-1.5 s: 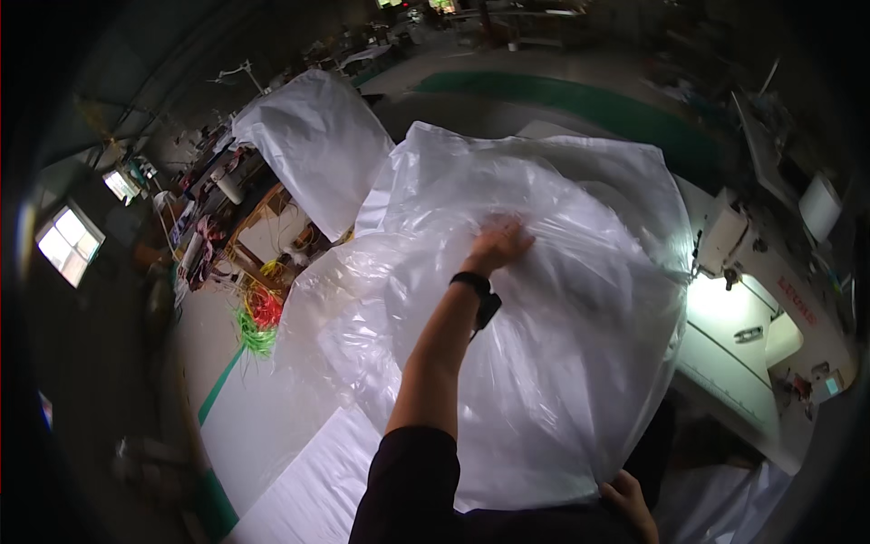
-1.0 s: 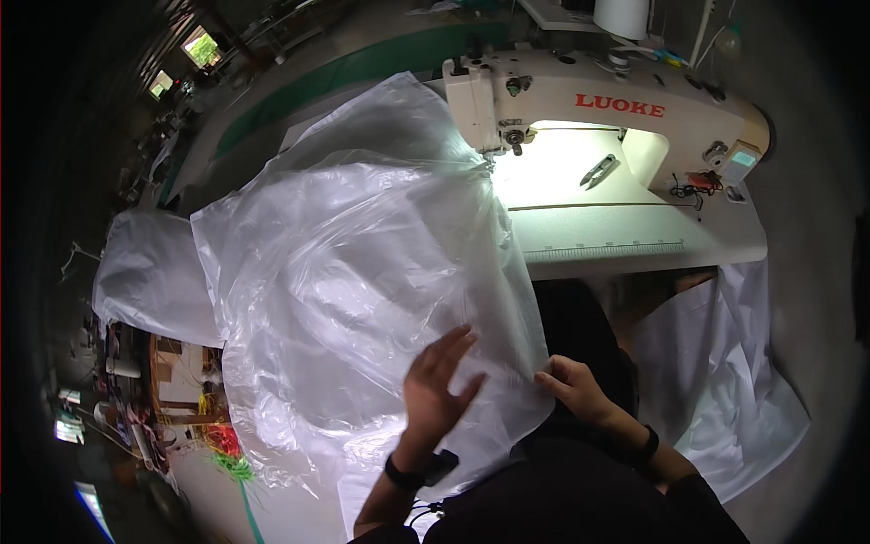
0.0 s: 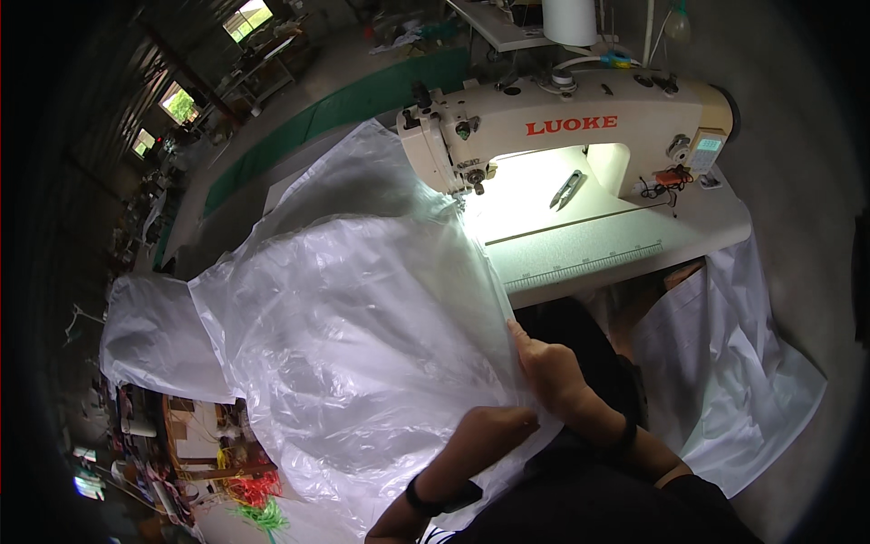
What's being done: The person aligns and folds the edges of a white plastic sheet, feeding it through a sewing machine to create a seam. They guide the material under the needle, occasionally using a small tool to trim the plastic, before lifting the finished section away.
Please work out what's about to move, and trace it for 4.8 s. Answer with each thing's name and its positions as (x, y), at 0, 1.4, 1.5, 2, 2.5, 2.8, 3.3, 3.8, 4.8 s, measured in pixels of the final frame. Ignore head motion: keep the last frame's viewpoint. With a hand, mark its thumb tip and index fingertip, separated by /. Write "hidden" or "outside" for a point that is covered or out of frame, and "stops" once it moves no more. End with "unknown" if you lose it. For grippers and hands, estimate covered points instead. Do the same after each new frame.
translucent white plastic sheet: (367, 326) (380, 322) (382, 327) (387, 331) (382, 331) (366, 321) (350, 299) (341, 293) (324, 263)
left hand: (530, 426)/(529, 422) (455, 393)/(441, 371) (514, 405)/(507, 383) (570, 473)/(582, 467) (345, 451)/(354, 428) (268, 446)/(255, 429) (283, 349)/(283, 344) (251, 388)/(259, 376) (365, 266)/(346, 242)
right hand: (524, 353)/(514, 317) (554, 392)/(553, 376) (553, 394)/(553, 379) (546, 363)/(555, 325) (545, 385)/(539, 350) (523, 374)/(508, 331) (484, 265)/(480, 245) (513, 306)/(509, 279) (483, 250)/(479, 237)

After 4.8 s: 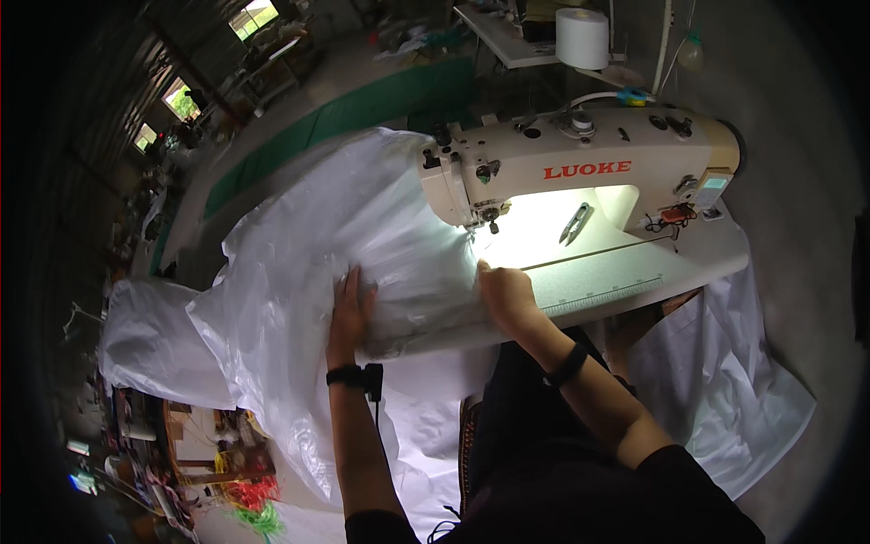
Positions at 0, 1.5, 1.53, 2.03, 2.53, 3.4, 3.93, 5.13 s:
left hand: (373, 290)/(355, 265) (475, 267)/(471, 256) (476, 269)/(472, 258) (479, 284)/(469, 260) (479, 283)/(466, 257) (478, 278)/(467, 257) (477, 279)/(469, 259) (481, 275)/(471, 267)
right hand: (490, 278)/(486, 264) (495, 291)/(493, 283) stops

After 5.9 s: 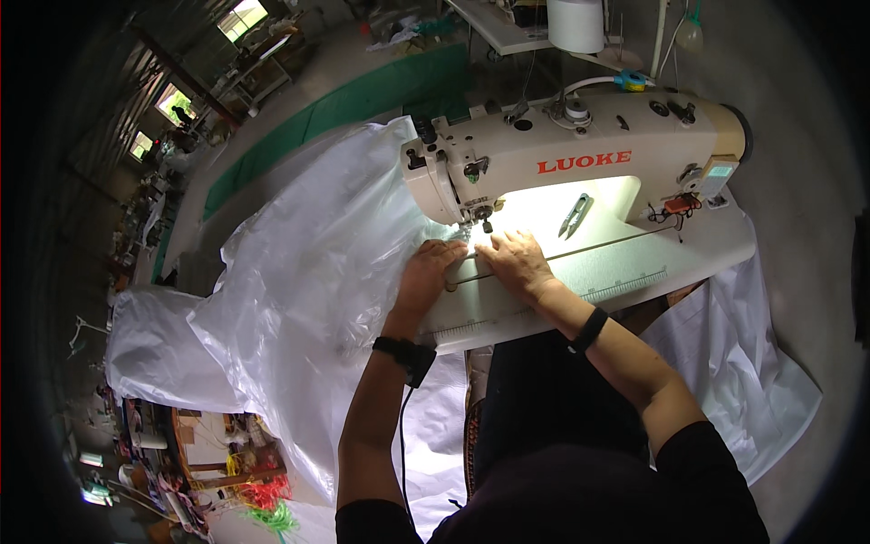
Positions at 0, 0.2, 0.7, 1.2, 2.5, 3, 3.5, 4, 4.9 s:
translucent white plastic sheet: (319, 286) (317, 287) (316, 284) (314, 278) (309, 294) (334, 324) (320, 323) (345, 333) (412, 364)
left hand: (449, 263)/(463, 248) (448, 261)/(463, 245) (444, 248)/(458, 228) (444, 247)/(461, 230) (457, 272)/(469, 244) (307, 402)/(286, 392) (272, 348)/(229, 323) (314, 402)/(295, 389) (346, 399)/(320, 381)
right hand: (489, 256)/(486, 252) (490, 253)/(484, 245) (492, 246)/(482, 236) (494, 215)/(498, 208) (502, 264)/(500, 267) (430, 365)/(423, 367) (379, 379)/(374, 377) (500, 456)/(489, 455) (550, 451)/(544, 429)

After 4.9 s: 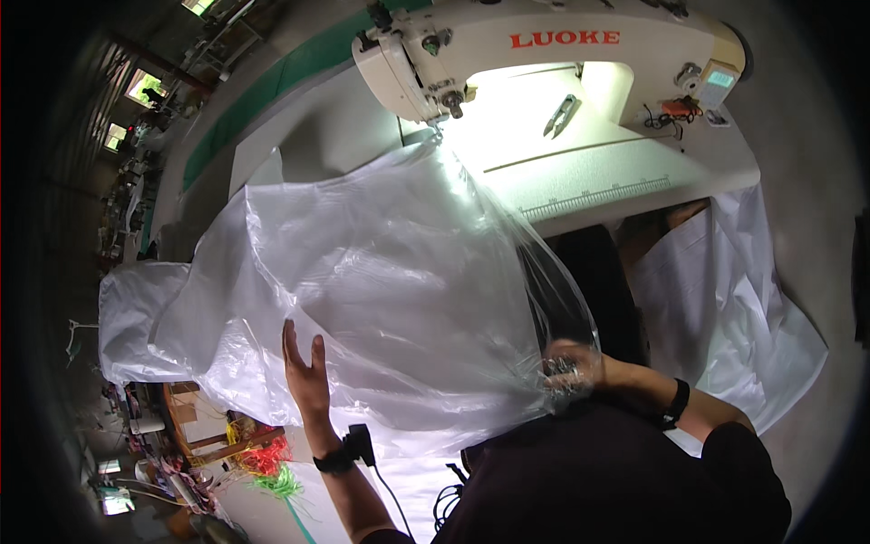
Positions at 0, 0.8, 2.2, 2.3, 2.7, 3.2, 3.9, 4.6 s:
translucent white plastic sheet: (387, 292) (374, 299) (342, 286) (342, 282) stops
left hand: (318, 338)/(290, 321) (288, 392)/(293, 393) (462, 203)/(460, 171) (460, 204)/(460, 172) (443, 204)/(455, 179) (442, 209)/(453, 182) (434, 207)/(448, 183) (464, 234)/(470, 215)
right hand: (549, 387)/(541, 362) (554, 400)/(540, 383) (535, 345)/(523, 288) (529, 346)/(520, 292) (517, 355)/(497, 313) (471, 158)/(457, 141) (467, 159)/(458, 147) (497, 278)/(489, 235)

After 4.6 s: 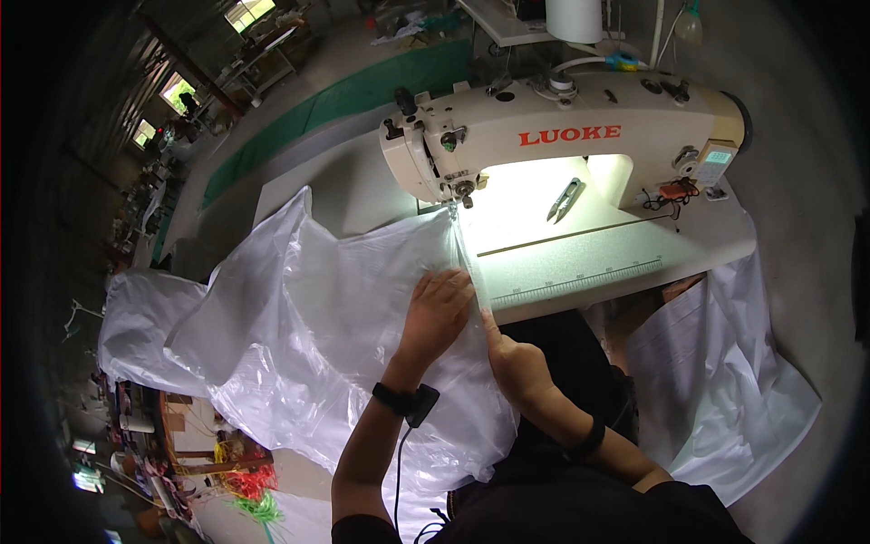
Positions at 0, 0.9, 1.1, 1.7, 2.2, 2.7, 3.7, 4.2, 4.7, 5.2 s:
translucent white plastic sheet: (351, 333) (342, 317) (352, 318) (359, 324) (366, 367) (344, 358) (341, 308) (361, 329) (337, 329) (332, 299)
left hand: (467, 306)/(474, 289) (418, 278)/(429, 248) (311, 354)/(286, 319) (292, 401)/(280, 409) (219, 484)/(213, 470) (207, 474)/(201, 459) (257, 413)/(237, 411) (217, 455)/(211, 448) (198, 469)/(193, 463) (233, 412)/(216, 408)
right hand: (494, 348)/(490, 308) (467, 281)/(463, 254) (470, 335)/(480, 297) (477, 422)/(476, 401) (543, 405)/(542, 373) (522, 413)/(522, 368) (452, 392)/(447, 385) (531, 404)/(528, 390) (506, 387)/(497, 346) (476, 323)/(474, 306)

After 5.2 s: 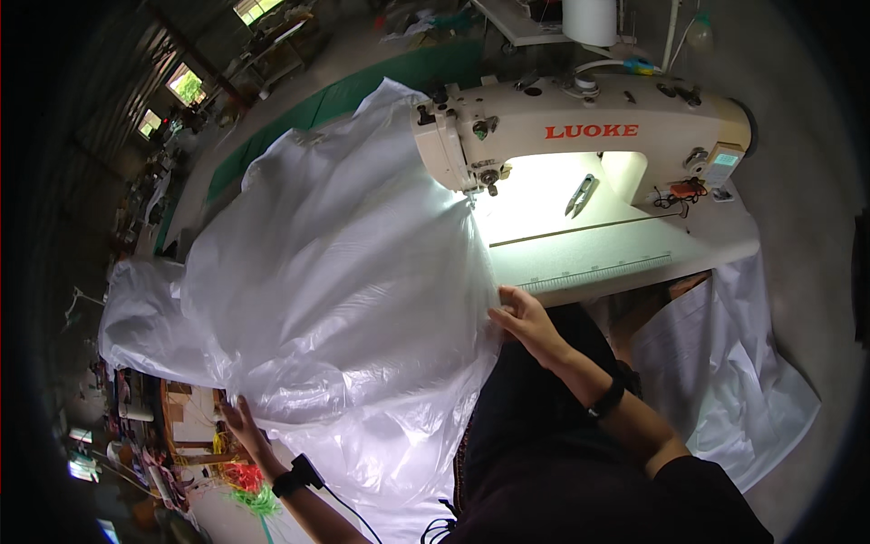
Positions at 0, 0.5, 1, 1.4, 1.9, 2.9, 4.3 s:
translucent white plastic sheet: (347, 286) (364, 302) (360, 307) (334, 290) (344, 289) (338, 282) (332, 288)
left hand: (238, 400)/(220, 396) (209, 418)/(196, 412) (204, 427)/(195, 426) (199, 407)/(187, 409) (216, 357)/(211, 355) (233, 361)/(225, 363) (235, 372)/(227, 373)
right hand: (492, 312)/(489, 296) (530, 378)/(528, 367) (533, 356)/(533, 322) (521, 380)/(509, 336) (496, 284)/(490, 251) (449, 263)/(442, 228) (444, 256)/(438, 225)

